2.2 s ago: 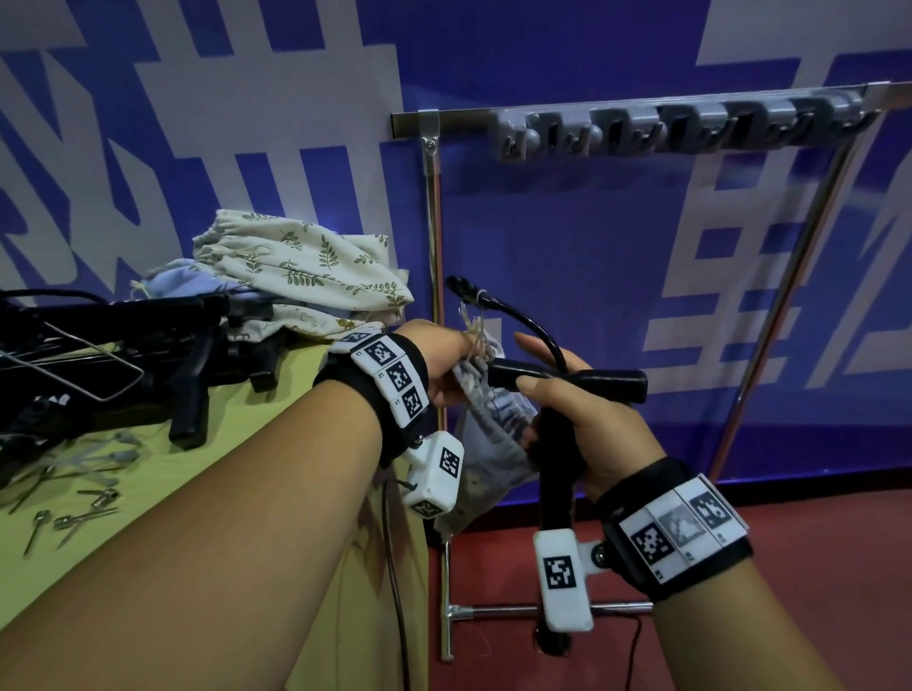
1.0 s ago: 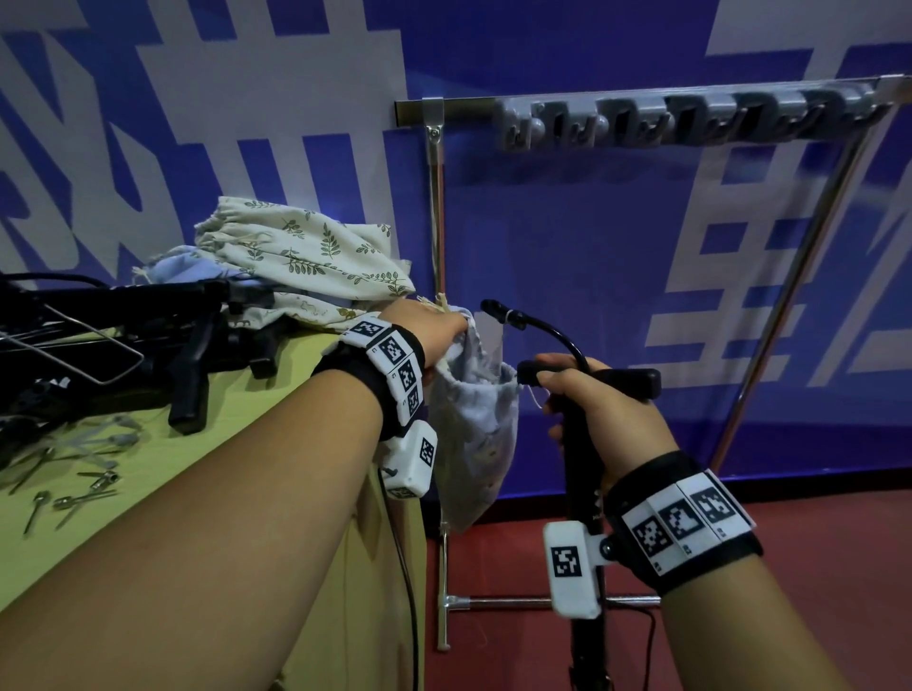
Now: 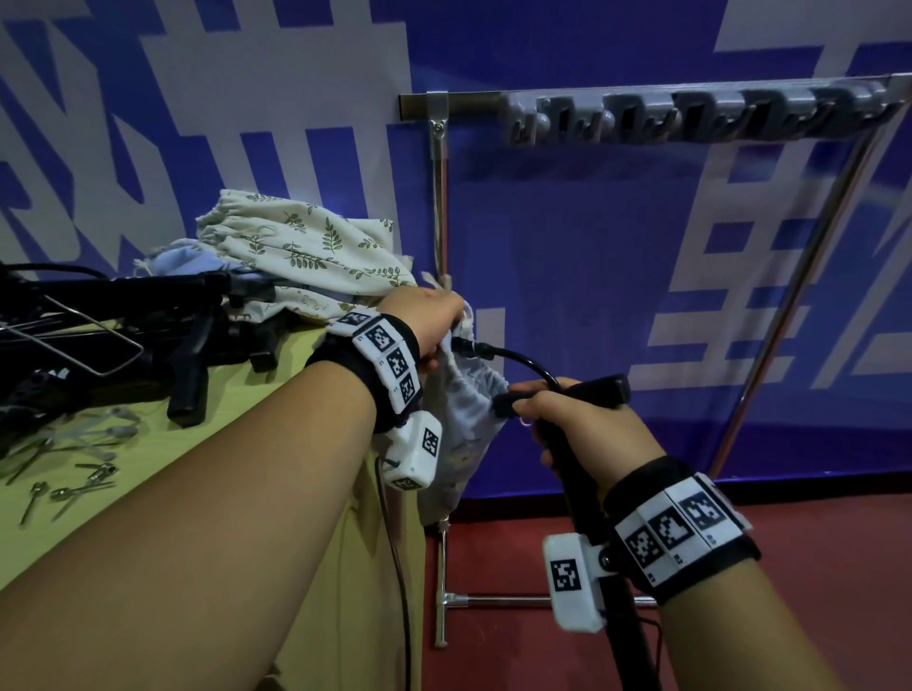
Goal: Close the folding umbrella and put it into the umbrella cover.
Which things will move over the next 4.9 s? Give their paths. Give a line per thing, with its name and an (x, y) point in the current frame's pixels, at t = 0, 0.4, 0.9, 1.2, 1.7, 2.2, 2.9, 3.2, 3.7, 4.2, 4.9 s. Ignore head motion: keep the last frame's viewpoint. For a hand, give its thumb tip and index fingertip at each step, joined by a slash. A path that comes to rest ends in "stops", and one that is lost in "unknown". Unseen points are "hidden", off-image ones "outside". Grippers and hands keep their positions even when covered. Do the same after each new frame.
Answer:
black hand air pump: (584, 502) (567, 518) (551, 524) (535, 541) (510, 551) (474, 504) (507, 376) (523, 399) (499, 411) (485, 386) (484, 387)
pale blue drawstring bag: (465, 427) (470, 441) (476, 449) (486, 431) (492, 432) (493, 355) (523, 457) (497, 472) (510, 450) (510, 498) (504, 477)
left hand: (453, 317)/(451, 333) (513, 350)/(489, 366) (532, 375)/(527, 385) (515, 378)/(530, 378) (538, 408)/(536, 385) (473, 318)/(485, 316) (504, 344)/(497, 357) (494, 333)/(487, 346) (473, 319)/(466, 347) (453, 318)/(480, 311) (443, 319)/(486, 310)
right hand: (521, 400)/(513, 390) (488, 417)/(485, 410) (510, 431)/(505, 440) (505, 424)/(496, 426) (486, 418)/(499, 439) (461, 438)/(466, 403) (550, 377)/(541, 386) (557, 394)/(567, 415) (531, 405)/(534, 425) (557, 349)/(541, 379) (584, 363)/(591, 386)

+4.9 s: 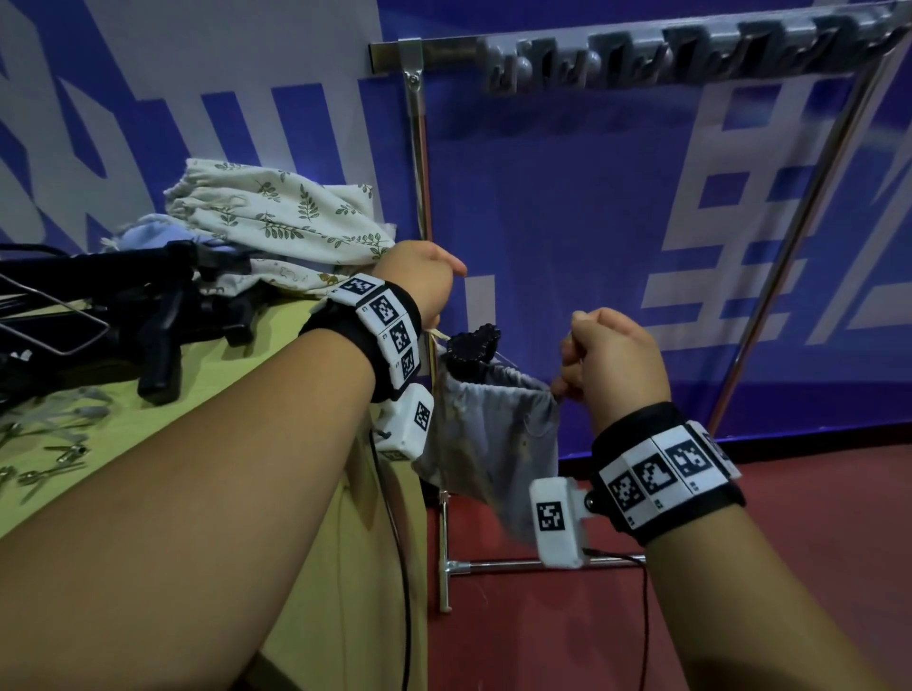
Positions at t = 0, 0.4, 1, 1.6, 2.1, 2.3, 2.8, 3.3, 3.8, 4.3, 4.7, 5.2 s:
black hand air pump: (472, 352) (468, 335) (473, 349) (496, 378) (493, 395) (485, 399) (493, 408) (507, 406) (544, 436) (513, 430) (516, 445) (532, 450)
pale blue drawstring bag: (496, 442) (505, 438) (504, 443) (500, 486) (509, 481) (501, 487) (507, 521) (507, 487) (561, 541) (498, 498) (536, 541) (568, 571)
left hand: (427, 284)/(471, 272) (416, 274)/(455, 261) (430, 261)/(429, 258) (407, 255)/(444, 243) (428, 265)/(445, 270) (434, 271)/(451, 278) (467, 285)/(481, 280) (483, 288)/(495, 283) (495, 304)/(513, 280) (531, 324)/(523, 308) (527, 353)/(539, 336) (538, 377)/(544, 368)
right hand: (574, 322)/(581, 344) (607, 307)/(600, 335) (584, 307)/(595, 340) (555, 350)/(574, 385) (581, 335)/(576, 362) (584, 328)/(572, 352) (568, 319)/(553, 343) (561, 313)/(549, 344) (575, 318)/(566, 330) (565, 309)/(556, 302) (550, 317)/(549, 303) (568, 303)/(566, 288)

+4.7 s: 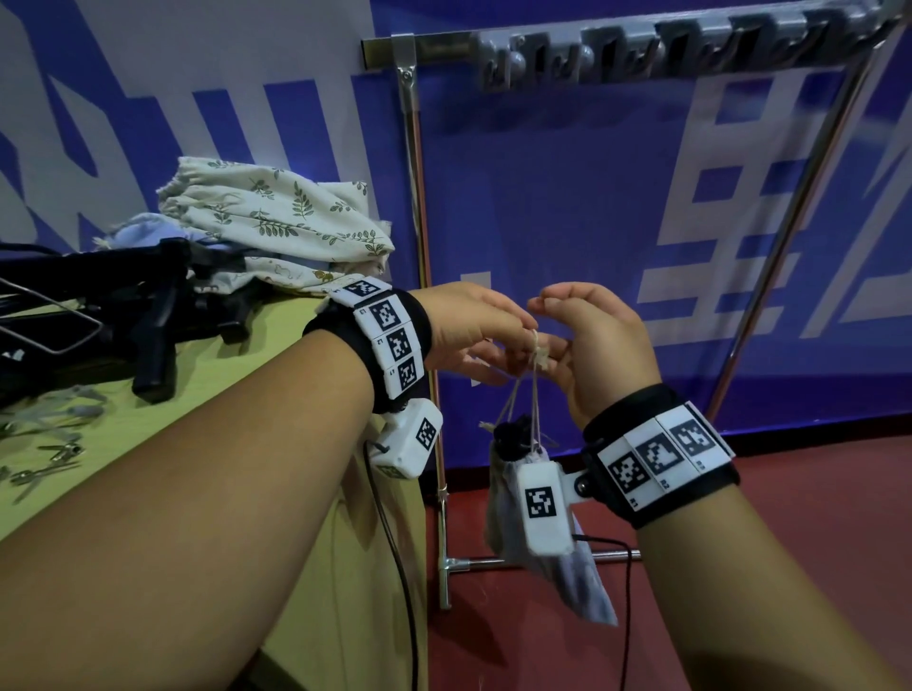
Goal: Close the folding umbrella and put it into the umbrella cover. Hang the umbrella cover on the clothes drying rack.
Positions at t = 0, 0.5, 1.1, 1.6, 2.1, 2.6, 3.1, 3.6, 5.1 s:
black hand air pump: (513, 439) (529, 444) (497, 403) (499, 347) (530, 203) (501, 211) (506, 222) hidden hidden
pale blue drawstring bag: (534, 534) (565, 564) (502, 469) (490, 439) (532, 347) (496, 317) (513, 348) (480, 367) (480, 367)
left hand: (523, 347)/(535, 331) (534, 371)/(540, 361) (513, 300)/(509, 305) (500, 233)/(487, 245) (502, 37)/(493, 61) (488, 59)/(483, 75) (459, 101)/(472, 95) (62, 70)/(88, 74) outside
right hand: (546, 311)/(544, 297) (563, 297)/(561, 282) (539, 324)/(537, 308) (538, 214)/(531, 223) (527, 36)/(520, 40) (529, 74)/(506, 89) (519, 79)/(518, 103) (207, 39)/(240, 83) outside

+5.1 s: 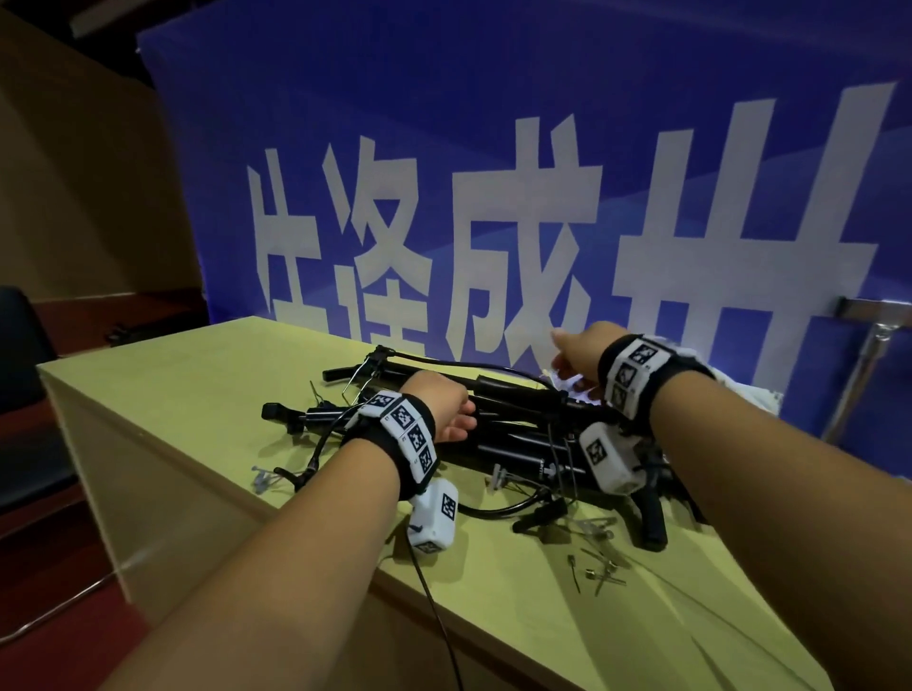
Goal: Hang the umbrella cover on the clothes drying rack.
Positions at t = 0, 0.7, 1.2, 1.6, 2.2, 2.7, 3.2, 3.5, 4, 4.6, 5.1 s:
black hand air pump: (492, 389) (498, 372) (587, 245) (815, 163) outside outside outside outside outside outside outside
left hand: (460, 399)/(463, 396) (483, 389)/(490, 395) (511, 334)/(524, 334) (605, 281)/(619, 282) outside/(822, 248) outside outside outside outside outside outside
right hand: (555, 338)/(560, 372) (576, 406)/(579, 397) (617, 324)/(630, 313) (749, 276)/(747, 283) outside outside outside outside outside outside outside

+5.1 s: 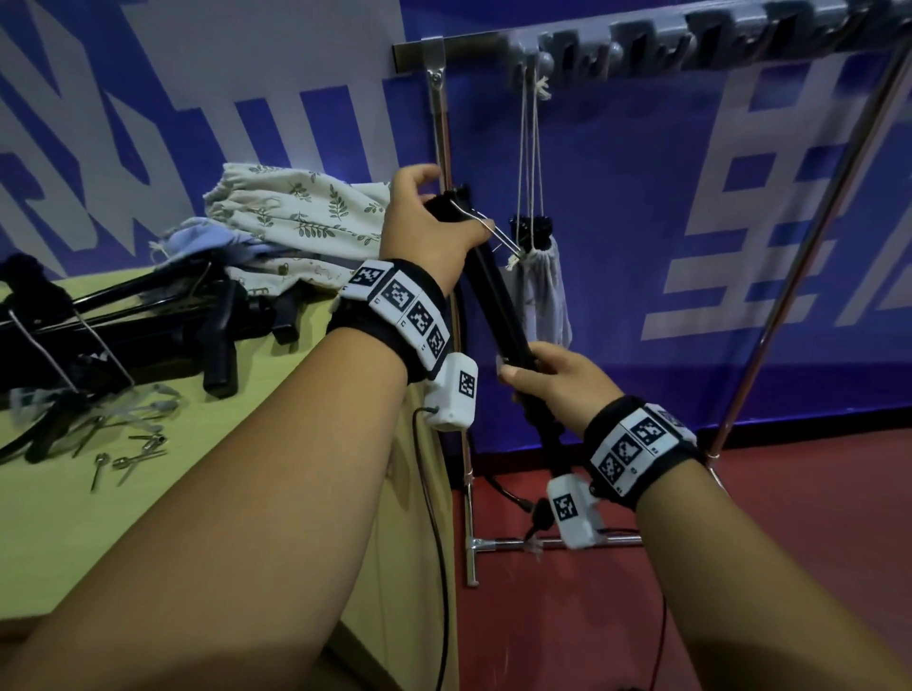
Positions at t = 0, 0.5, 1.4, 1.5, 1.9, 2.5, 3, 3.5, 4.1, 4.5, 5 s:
black hand air pump: (510, 335) (537, 286) (596, 262) (602, 262) (605, 263) (615, 263) (619, 262) (575, 352) (528, 403) (541, 415) (564, 422)
left hand: (490, 217)/(443, 177) (499, 329)/(513, 323) (517, 381)/(525, 371) (521, 378)/(523, 363) (527, 383)/(522, 365) (532, 378)/(523, 359) (529, 364)/(523, 346) (520, 342)/(547, 339) (536, 340)/(537, 338) (535, 339)/(534, 344) (537, 309)/(543, 327)
right hand: (501, 371)/(502, 368) (518, 333)/(536, 313) (540, 300)/(560, 291) (545, 303)/(565, 293) (549, 296)/(573, 293) (560, 289)/(577, 292) (555, 285)/(572, 288) (572, 328)/(544, 346) (518, 360)/(525, 369) (538, 319)/(552, 298) (566, 317)/(545, 321)

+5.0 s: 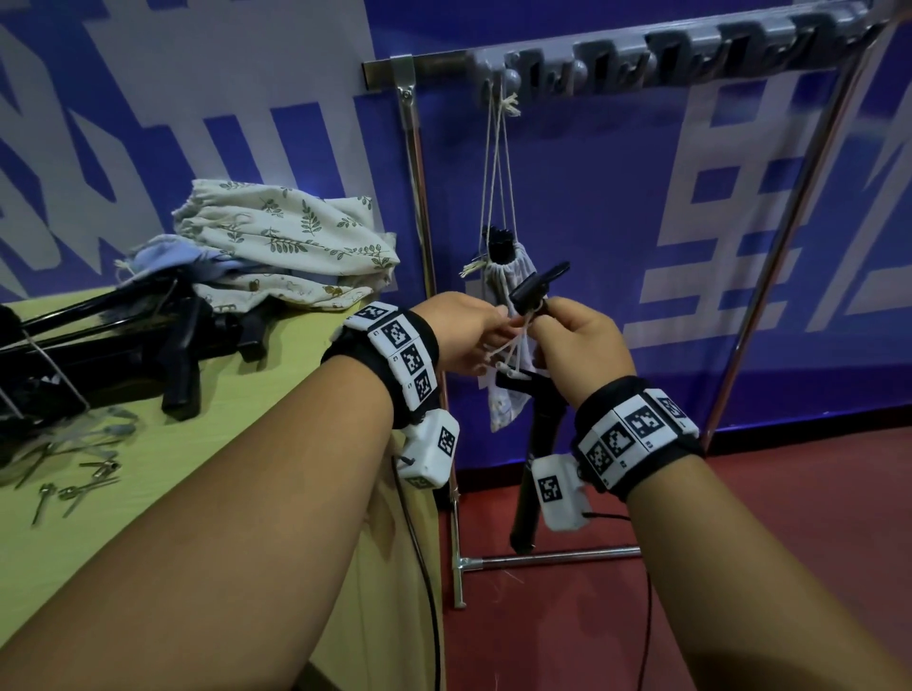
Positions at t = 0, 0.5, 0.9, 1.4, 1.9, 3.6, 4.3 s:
black hand air pump: (542, 435) (564, 437) (533, 404) (402, 391) (303, 486) (342, 558) (343, 554)
left hand: (512, 320)/(518, 338) (513, 361)/(528, 343) (458, 295)/(474, 275) (233, 228)/(261, 211) outside/(56, 256) (31, 503)/(40, 493) outside
right hand: (540, 327)/(519, 332) (552, 328)/(524, 319) (485, 242)/(477, 249) (266, 134)/(295, 197) (38, 141)/(85, 230) (0, 279)/(53, 344) (36, 315)/(87, 337)

